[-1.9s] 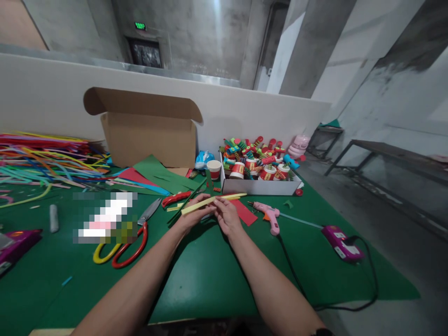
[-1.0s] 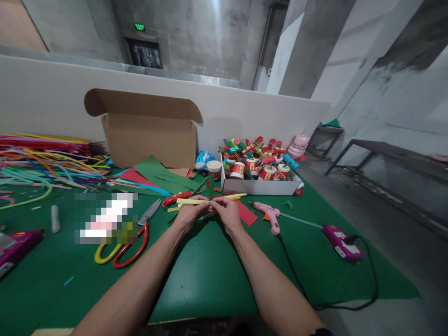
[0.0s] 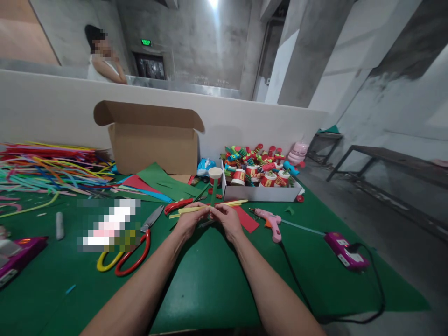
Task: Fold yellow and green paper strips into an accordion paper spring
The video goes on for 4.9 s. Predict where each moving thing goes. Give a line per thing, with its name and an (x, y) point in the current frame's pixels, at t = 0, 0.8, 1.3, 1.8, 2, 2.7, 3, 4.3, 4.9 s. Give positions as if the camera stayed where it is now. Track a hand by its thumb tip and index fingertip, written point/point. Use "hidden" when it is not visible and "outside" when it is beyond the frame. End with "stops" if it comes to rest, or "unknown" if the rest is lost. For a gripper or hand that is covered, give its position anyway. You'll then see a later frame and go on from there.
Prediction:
yellow paper strip: (195, 209) (202, 209) (201, 209) (210, 207) (210, 207) (218, 188) (223, 187) (224, 197) (225, 201)
green paper strip: (214, 193) (214, 195) (209, 197) (211, 220) (213, 223) (205, 208) (207, 205) (205, 209) (207, 212)
right hand: (211, 208)/(213, 208) (211, 208)/(213, 208) (207, 210)/(209, 211) (211, 209)/(212, 211) (214, 206)/(213, 211) (219, 202)/(223, 202) (217, 204)/(221, 204) (210, 209)/(213, 208) (211, 208)/(213, 208)

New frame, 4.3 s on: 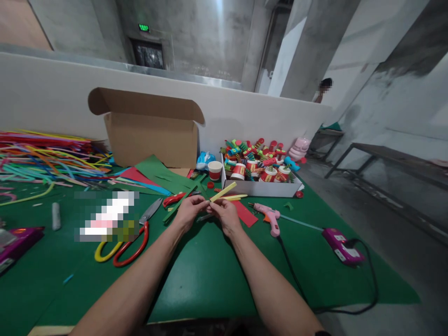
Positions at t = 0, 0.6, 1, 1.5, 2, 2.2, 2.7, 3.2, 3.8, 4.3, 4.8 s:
yellow paper strip: (223, 191) (224, 195) (225, 196) (199, 210) (199, 203) stops
green paper strip: (204, 203) (206, 205) hidden hidden hidden hidden hidden hidden hidden (211, 201) (212, 190)

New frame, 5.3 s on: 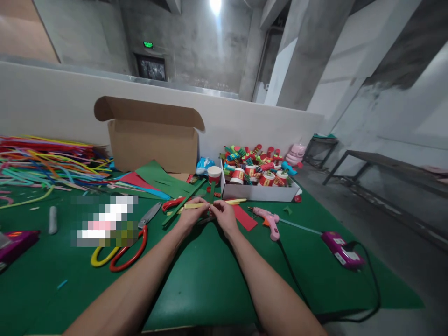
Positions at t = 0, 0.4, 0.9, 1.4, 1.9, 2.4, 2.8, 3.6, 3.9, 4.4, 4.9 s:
green paper strip: (212, 196) (214, 193) (216, 195) (216, 196) (218, 198) (220, 202) stops
right hand: (209, 205)/(212, 205) (210, 205)/(214, 204) (208, 207)/(213, 208) (208, 207)/(214, 208) (209, 206)/(214, 207) (210, 204)/(213, 206) (226, 194)/(227, 196) (213, 202)/(212, 206) (222, 197)/(221, 202) (229, 192)/(224, 198) (229, 194)/(226, 195)

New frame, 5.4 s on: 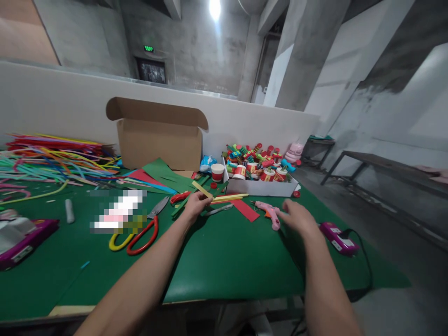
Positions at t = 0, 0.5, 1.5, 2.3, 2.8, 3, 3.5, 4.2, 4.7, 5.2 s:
yellow paper strip: (202, 189) (202, 190) (203, 191) (199, 189) (204, 189) (222, 180) (214, 182) (204, 188) stops
green paper strip: (219, 193) (220, 193) (219, 194) (216, 185) (222, 186) (237, 181) (231, 183) (221, 190) stops
pink hot glue gun: (270, 211) (270, 211) (281, 209) stops
left hand: (215, 198)/(212, 198) (216, 199)/(212, 200) (216, 199)/(212, 201) (212, 195)/(208, 197) (217, 197)/(214, 195) (219, 207)/(214, 207) (216, 196)/(217, 198) (216, 195)/(212, 195) (217, 197)/(213, 198) (217, 199)/(212, 201)
right hand: (272, 211)/(278, 212) (272, 219)/(275, 218) (255, 214)/(251, 213) (210, 193)/(210, 195) (216, 193)/(217, 195) (227, 186)/(227, 190) (221, 190)/(222, 193) (212, 196)/(217, 199) stops

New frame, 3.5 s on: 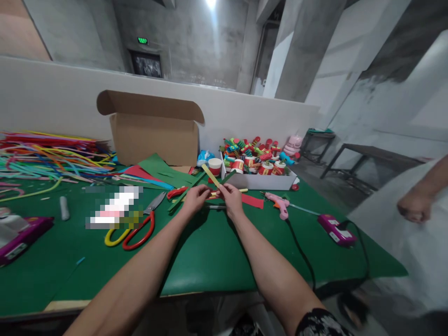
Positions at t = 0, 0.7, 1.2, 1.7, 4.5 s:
yellow paper strip: (211, 176) (201, 183) (202, 182) (202, 184) (200, 197)
green paper strip: (228, 177) (218, 184) (219, 185) (219, 187) (210, 193)
left hand: (213, 190)/(215, 192) (213, 190)/(210, 190) (215, 192)/(211, 193) (214, 193)/(209, 196) (195, 193)/(193, 198)
right hand: (218, 184)/(219, 187) (210, 191)/(214, 194) (210, 191)/(214, 193) (209, 192)/(214, 196) (212, 187)/(213, 196)

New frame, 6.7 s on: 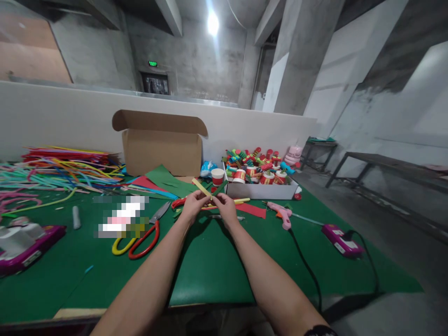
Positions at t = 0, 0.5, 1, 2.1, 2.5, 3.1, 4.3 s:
yellow paper strip: (202, 188) (203, 189) (205, 186) (206, 185) (207, 186) (217, 184) (215, 185)
green paper strip: (218, 189) (221, 192) (223, 193) (209, 204) (206, 203) (208, 197) (204, 195)

